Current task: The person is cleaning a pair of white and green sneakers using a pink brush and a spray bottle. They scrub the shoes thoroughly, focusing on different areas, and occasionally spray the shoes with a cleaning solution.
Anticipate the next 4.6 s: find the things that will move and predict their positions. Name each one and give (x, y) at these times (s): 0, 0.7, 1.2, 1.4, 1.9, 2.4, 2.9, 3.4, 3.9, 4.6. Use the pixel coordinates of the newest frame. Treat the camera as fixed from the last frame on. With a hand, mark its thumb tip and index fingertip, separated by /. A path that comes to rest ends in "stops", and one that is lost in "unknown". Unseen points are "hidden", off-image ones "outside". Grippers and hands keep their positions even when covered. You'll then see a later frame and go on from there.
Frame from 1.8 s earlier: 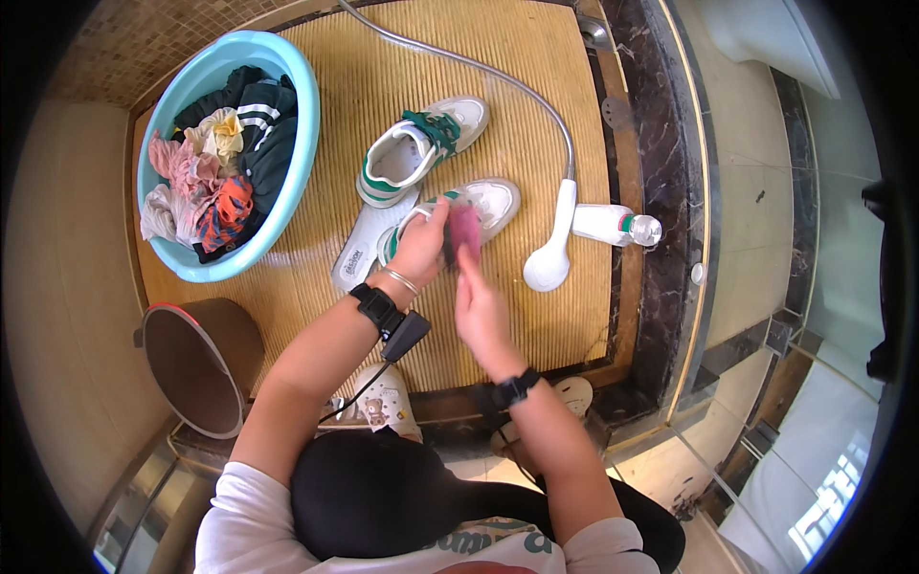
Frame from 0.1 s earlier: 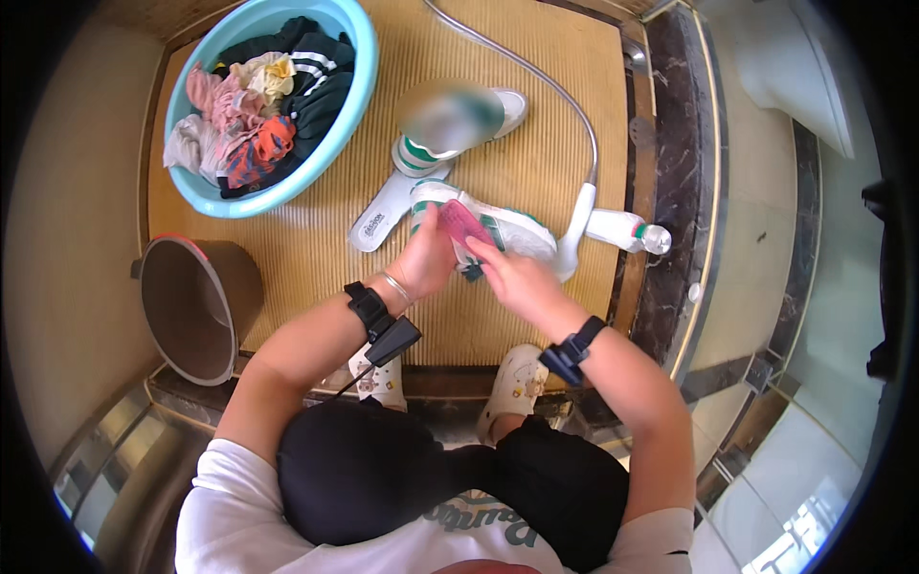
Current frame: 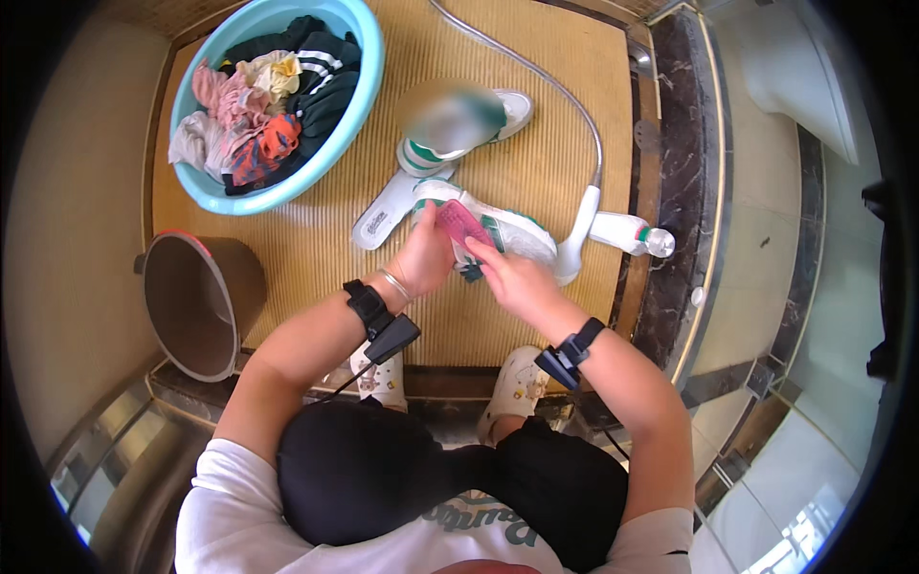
white and green sneaker: (487, 230) (473, 220) (467, 233) (464, 241) (470, 255) (473, 258) (463, 254) (463, 240) (448, 225) (449, 225)
pink scrub brush: (464, 227) (479, 234) (469, 253) (498, 206) (470, 255) (545, 196) (528, 198) (495, 208) (497, 177) (491, 208)
left hand: (432, 197)/(479, 212) (416, 191)/(474, 211) (400, 254)/(456, 231) (401, 255)/(453, 232) (462, 259)/(473, 243) (462, 259)/(472, 245) (455, 252)/(466, 240) (447, 236)/(470, 225) (449, 225)/(448, 220) (443, 225)/(443, 218)
right hand: (489, 272)/(471, 247) (499, 274)/(489, 247) (492, 286)/(474, 268) (515, 241)/(501, 222) (499, 292)/(481, 272) (547, 237)/(541, 212) (531, 241)/(528, 212) (508, 250)/(501, 223) (507, 213)/(503, 183) (494, 250)/(498, 215)

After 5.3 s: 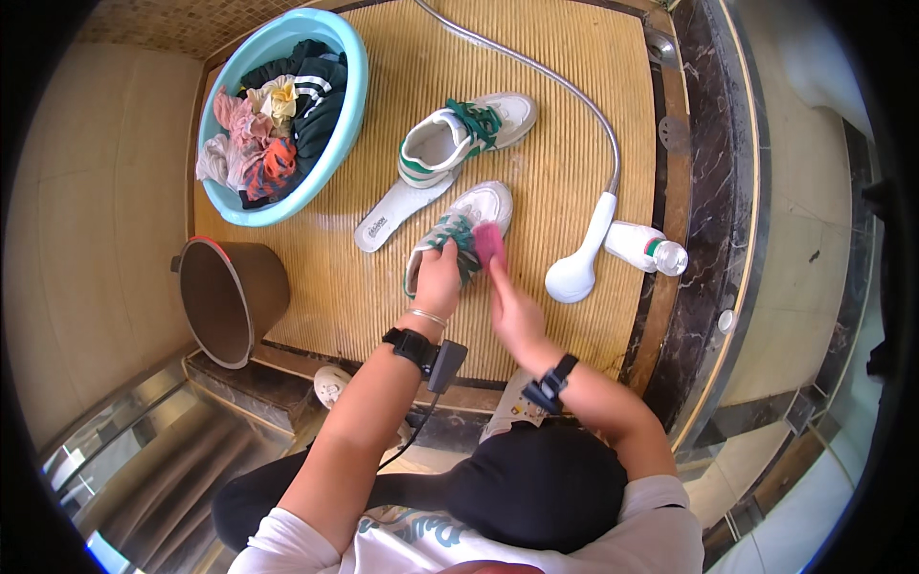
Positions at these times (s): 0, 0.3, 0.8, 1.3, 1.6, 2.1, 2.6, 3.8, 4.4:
white and green sneaker: (459, 234) (456, 235) (466, 250) (487, 245) (498, 246) (488, 246) (486, 249) (494, 249) (498, 241)
pink scrub brush: (490, 247) (505, 190) (493, 250) (494, 288) (505, 253) (509, 274) (511, 219) (495, 237) (495, 270)
left hand: (449, 237)/(457, 230) (460, 237)/(459, 228) (461, 280)/(457, 266) (461, 255)/(473, 262) (471, 254)/(485, 262) (461, 255)/(464, 251) (464, 261)/(463, 261) (458, 247)/(490, 246) (457, 251)/(496, 243)
right hand: (496, 292)/(492, 259) (505, 232)/(509, 197) (498, 296)/(499, 261) (520, 321)/(506, 290) (525, 295)/(513, 265) (525, 310)/(517, 281) (522, 264)/(518, 231) (527, 275)/(513, 248) (511, 316)/(503, 283)

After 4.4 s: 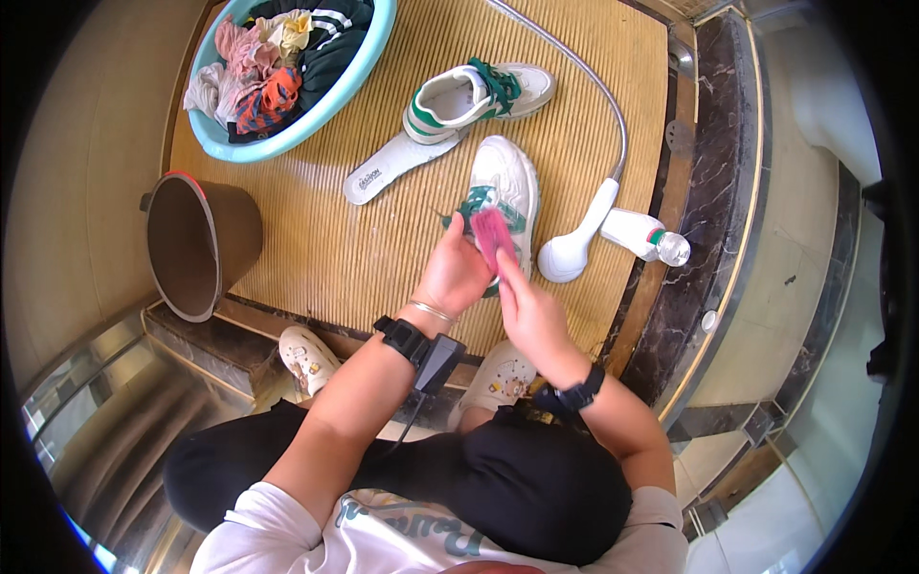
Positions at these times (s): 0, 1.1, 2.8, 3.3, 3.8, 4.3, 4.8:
white and green sneaker: (498, 210) (501, 224) (483, 206) (486, 203) (484, 193) (479, 203) (480, 200)
pink scrub brush: (492, 238) (505, 213) (501, 225) (511, 221) (529, 219) (536, 192) (540, 195)
left hand: (455, 213)/(496, 211) (476, 227)/(505, 229) (494, 243)/(512, 239) (502, 231)/(527, 232) (497, 220)/(523, 221) (519, 229)/(527, 223) (518, 226)/(522, 224)
right hand: (502, 288)/(499, 252) (512, 259)/(510, 227) (519, 290)/(515, 257) (522, 277)/(523, 245) (531, 262)/(537, 233) (534, 240)/(541, 210) (539, 242)/(544, 211)

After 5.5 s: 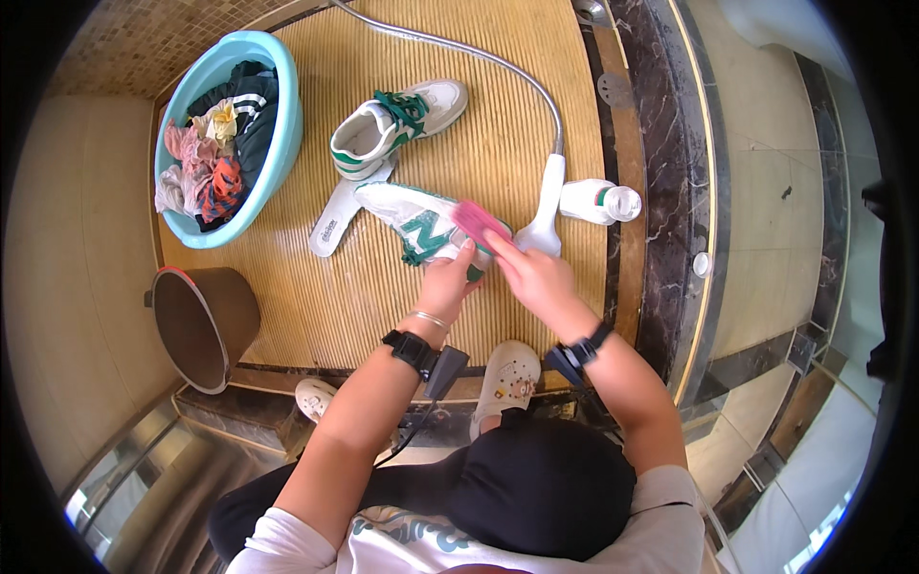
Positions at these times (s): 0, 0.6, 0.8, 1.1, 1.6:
pink scrub brush: (481, 227) (549, 246) (558, 225) (563, 214) (572, 267)
left hand: (470, 244)/(477, 245) (457, 257)/(456, 259) (439, 270)/(427, 274) (532, 264)/(517, 236) (554, 247)/(528, 228)
right hand: (503, 262)/(488, 235) (547, 286)/(566, 253) (539, 259)/(563, 235) (547, 250)/(549, 234) (573, 294)/(572, 287)

